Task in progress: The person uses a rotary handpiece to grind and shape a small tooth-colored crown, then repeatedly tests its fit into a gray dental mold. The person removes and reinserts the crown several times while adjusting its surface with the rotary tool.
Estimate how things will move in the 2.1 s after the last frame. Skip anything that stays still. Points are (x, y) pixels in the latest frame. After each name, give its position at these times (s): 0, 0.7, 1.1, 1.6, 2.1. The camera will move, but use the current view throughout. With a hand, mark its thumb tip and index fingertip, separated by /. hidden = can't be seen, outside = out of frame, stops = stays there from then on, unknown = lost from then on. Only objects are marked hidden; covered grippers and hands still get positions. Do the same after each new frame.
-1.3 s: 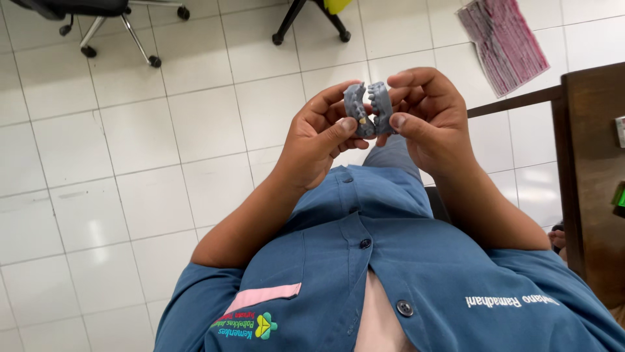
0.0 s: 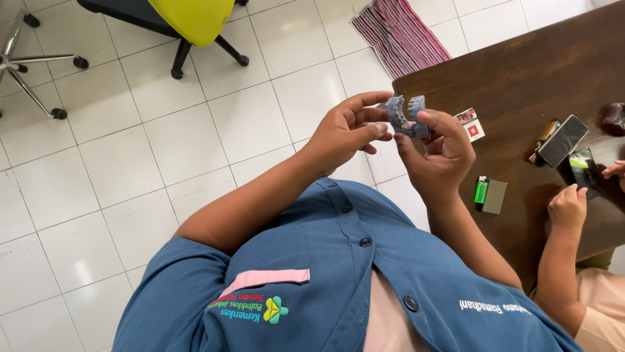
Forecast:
gray dental mold: (408, 116) (524, 186) (521, 199) (531, 199) (583, 204)
left hand: (382, 126)/(388, 96) (360, 136)/(372, 120) (365, 141)/(378, 128) (345, 117)/(359, 102) (289, 103)/(334, 41)
right hand: (400, 136)/(421, 114) (508, 175)/(540, 171) (540, 177)/(562, 175) (538, 178)/(562, 169) (472, 108)/(476, 94)

